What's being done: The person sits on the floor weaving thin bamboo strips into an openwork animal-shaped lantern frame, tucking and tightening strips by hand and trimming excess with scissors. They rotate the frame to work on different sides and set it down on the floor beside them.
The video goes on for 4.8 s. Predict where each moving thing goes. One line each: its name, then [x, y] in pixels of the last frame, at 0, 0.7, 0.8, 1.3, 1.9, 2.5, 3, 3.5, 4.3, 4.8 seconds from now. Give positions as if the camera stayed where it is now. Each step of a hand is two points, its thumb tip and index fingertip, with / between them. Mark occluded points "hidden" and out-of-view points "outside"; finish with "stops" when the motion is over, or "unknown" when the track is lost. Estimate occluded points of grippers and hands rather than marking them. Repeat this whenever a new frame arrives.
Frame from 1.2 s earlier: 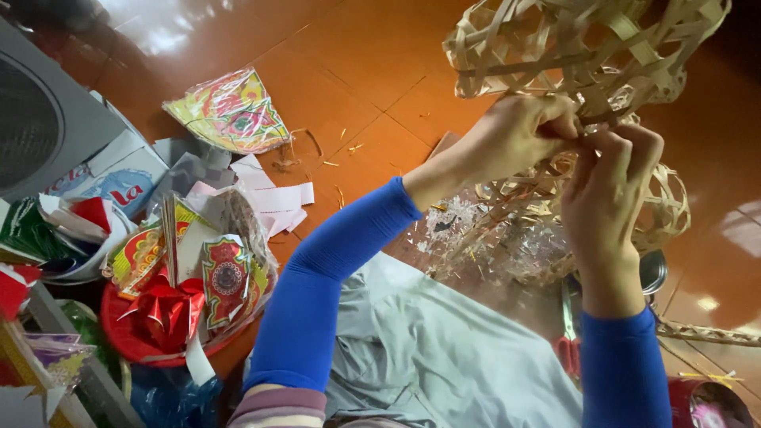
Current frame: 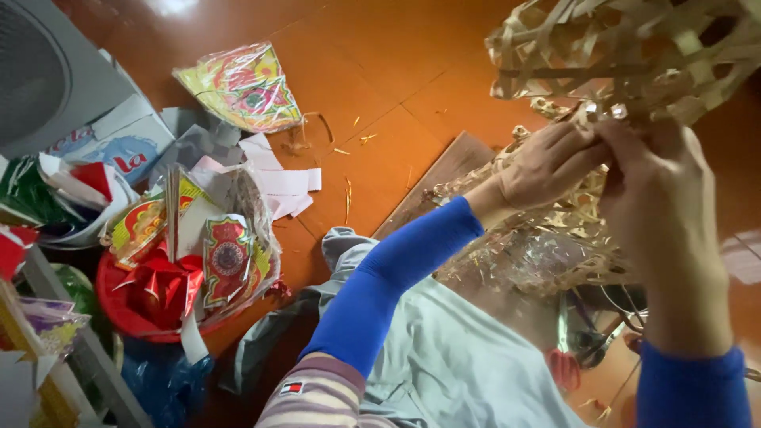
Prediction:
woven bamboo animal lantern frame: [612, 101] [609, 106] [612, 107] [611, 112] [622, 116] [628, 141] [633, 132] [620, 107] [609, 103] [610, 103]
left hand: [593, 166]/[608, 148] [592, 165]/[599, 148] [591, 165]/[601, 146] [591, 160]/[595, 130] [587, 185]/[591, 160] [581, 198]/[596, 193] [600, 177]/[606, 161] [599, 179]/[623, 150] [618, 171]/[612, 161] [619, 178]/[636, 170]
right hand: [611, 159]/[601, 117] [607, 145]/[613, 124] [611, 150]/[619, 124] [631, 159]/[644, 167] [631, 168]/[636, 167] [620, 214]/[622, 208] [618, 195]/[615, 188] [619, 170]/[631, 168] [631, 183]/[628, 185] [651, 178]/[644, 156]

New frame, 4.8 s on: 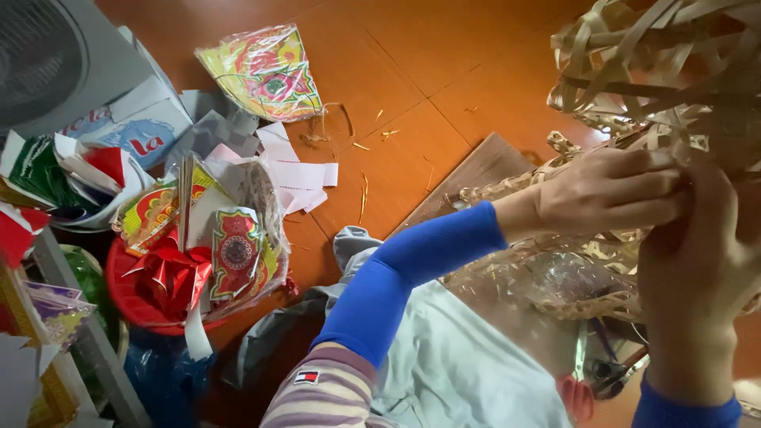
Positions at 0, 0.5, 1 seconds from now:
right hand: [694, 211]/[689, 187] [680, 191]/[683, 173] [693, 207]/[683, 194]

